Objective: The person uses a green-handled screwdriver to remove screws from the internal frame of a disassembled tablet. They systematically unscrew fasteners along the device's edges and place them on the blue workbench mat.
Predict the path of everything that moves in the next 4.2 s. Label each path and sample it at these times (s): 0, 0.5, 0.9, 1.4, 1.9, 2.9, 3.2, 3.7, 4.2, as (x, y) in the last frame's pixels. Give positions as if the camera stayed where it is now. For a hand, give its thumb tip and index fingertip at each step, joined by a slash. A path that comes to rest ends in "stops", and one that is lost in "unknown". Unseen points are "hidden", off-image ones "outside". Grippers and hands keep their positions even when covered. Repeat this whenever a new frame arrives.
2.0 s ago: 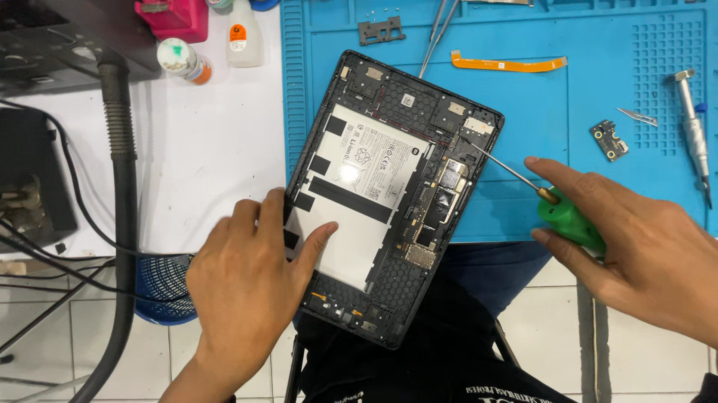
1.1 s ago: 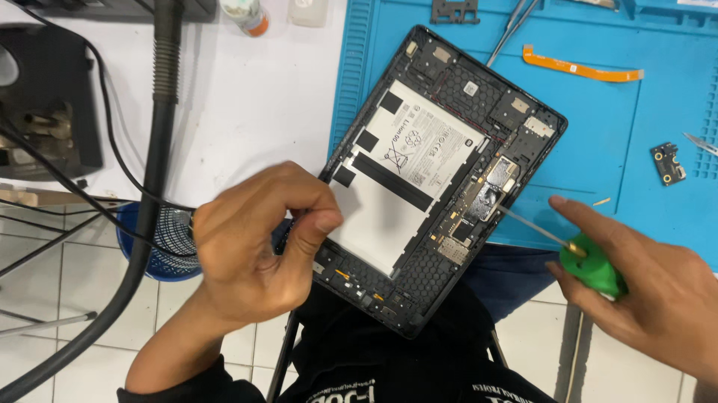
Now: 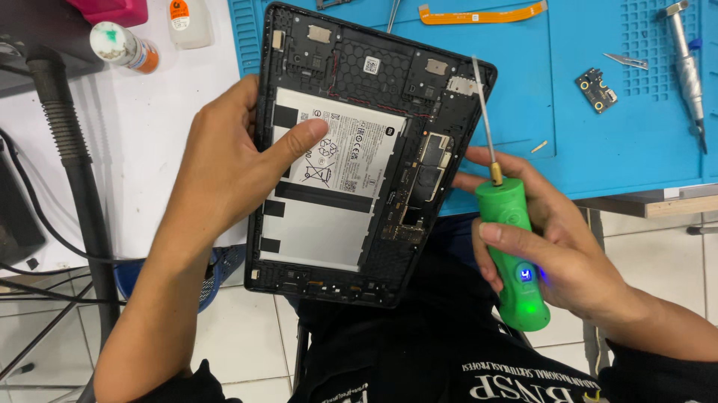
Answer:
opened black tablet: (361, 162) (303, 199) (318, 205) (313, 203) stops
green-handled electric screwdriver: (504, 210) (493, 240) (477, 261) (479, 259) (480, 252) (471, 247) (469, 245) stops
left hand: (323, 122)/(306, 102) (246, 198)/(213, 160) (252, 217)/(219, 189) stops
right hand: (485, 231)/(467, 151) (467, 272)/(463, 177) (459, 287)/(444, 203) (460, 281)/(446, 202) (462, 277)/(450, 202) (456, 271)/(444, 194) (452, 269)/(440, 193) (455, 269)/(442, 195) (451, 265)/(439, 189)

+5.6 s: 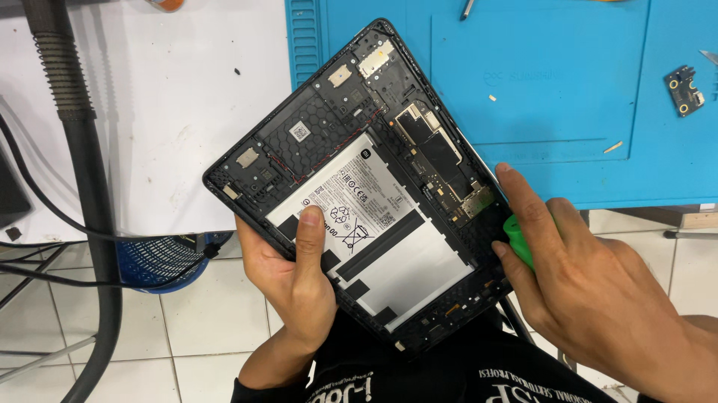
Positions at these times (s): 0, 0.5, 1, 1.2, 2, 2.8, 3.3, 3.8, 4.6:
opened black tablet: (370, 190) (369, 189) (368, 185) (367, 185) (369, 186) (371, 189) (372, 191) (375, 194) (419, 176)
green-handled electric screwdriver: (516, 234) (592, 144) (525, 232) (526, 233) (530, 234) (527, 230) (528, 229) (529, 225) (591, 214)
left hand: (307, 210)/(269, 173) (306, 206)/(261, 165) (303, 207)/(262, 169) (304, 206)/(263, 169) (307, 207)/(262, 167) (305, 208)/(261, 166) (308, 208)/(266, 166) (304, 208)/(271, 171) (374, 116)/(300, 125)
right hand: (503, 256)/(507, 169) (572, 167)/(595, 86) (507, 261)/(498, 165) (507, 260)/(499, 169) (509, 260)/(504, 173) (505, 252)/(501, 163) (506, 253)/(504, 163) (506, 249)/(502, 159) (552, 241)/(581, 137)

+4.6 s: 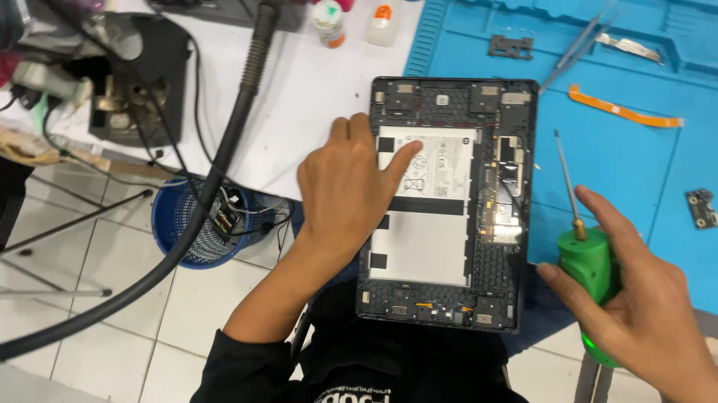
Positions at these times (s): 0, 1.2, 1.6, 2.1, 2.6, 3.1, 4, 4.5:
opened black tablet: (444, 203) (421, 191) (421, 192) (410, 208) (409, 214) stops
green-handled electric screwdriver: (586, 256) (552, 254) (537, 255) (526, 259) (521, 257) (521, 252) (525, 259) (524, 260)
left hand: (420, 143)/(361, 140) (299, 121)/(289, 133) (413, 129)/(371, 38) (381, 154)/(337, 101) (374, 166)/(327, 115) (377, 164)/(330, 121) stops
right hand: (550, 276)/(582, 193) (521, 265)/(539, 191) (507, 267)/(521, 201) (505, 280)/(513, 202) (502, 273)/(503, 201) (503, 271)/(505, 197) (508, 278)/(507, 204) (510, 280)/(507, 206)

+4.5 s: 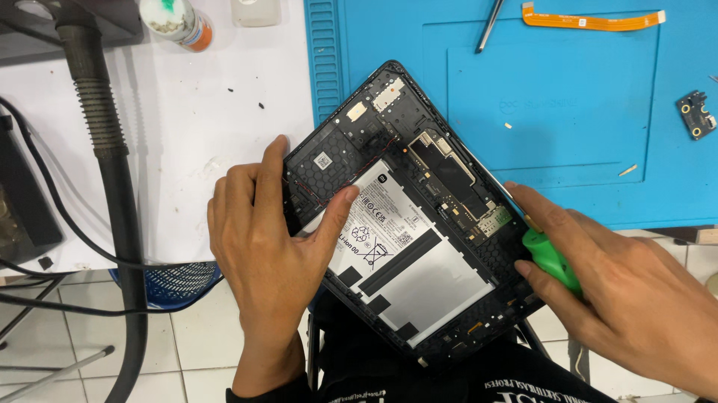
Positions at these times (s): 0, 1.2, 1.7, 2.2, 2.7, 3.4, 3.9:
green-handled electric screwdriver: (542, 249) (533, 238) (531, 235) (530, 238) (523, 239) (549, 230) (540, 226)
left hand: (351, 185)/(281, 142) (354, 184)/(280, 142) (354, 184)/(280, 142) (353, 183)/(283, 141) (351, 183)/(282, 141) (326, 180)/(282, 140) (312, 182)/(283, 138)
right hand: (528, 273)/(512, 186) (521, 264)/(506, 174) (518, 258)/(501, 171) (517, 259)/(510, 168) (512, 256)/(508, 167) (530, 260)/(519, 172) (524, 251)/(514, 166)

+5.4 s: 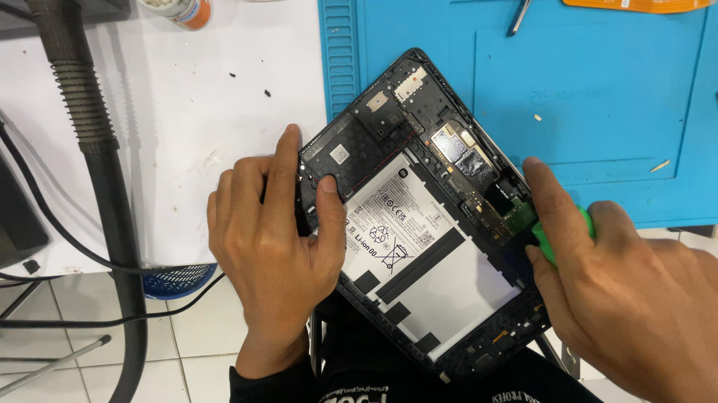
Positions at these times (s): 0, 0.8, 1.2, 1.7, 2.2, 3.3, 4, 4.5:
opened black tablet: (425, 218) (424, 214) (426, 215) (430, 212) (433, 210) (438, 213) stops
green-handled electric screwdriver: (552, 232) (537, 226) (536, 220) (548, 221) (543, 220) (554, 215) (547, 217) (545, 209)
left hand: (324, 177)/(295, 131) (323, 175)/(297, 130) (323, 173)/(297, 130) (331, 171)/(299, 125) (334, 170)/(302, 124) (337, 168)/(308, 123) (340, 166)/(313, 118) (337, 167)/(313, 120)
right hand: (538, 255)/(535, 165) (525, 240)/(522, 149) (524, 237)/(520, 146) (533, 246)/(523, 153) (531, 246)/(515, 147) (539, 239)/(519, 143) (532, 246)/(507, 142) (534, 234)/(506, 136)

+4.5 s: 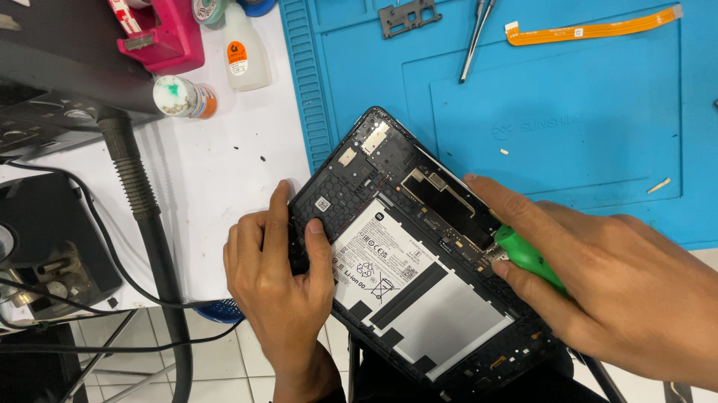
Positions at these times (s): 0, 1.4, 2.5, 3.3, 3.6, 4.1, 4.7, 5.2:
green-handled electric screwdriver: (515, 245) (518, 245) (498, 226) (503, 237) (505, 232) (495, 222) (496, 220) (493, 208)
right hand: (506, 270)/(472, 176) (508, 267)/(482, 174) (485, 248)/(458, 155) (492, 256)/(472, 164) (497, 255)/(475, 165) (485, 244)/(458, 154) (488, 239)/(458, 149) (483, 227)/(449, 138)

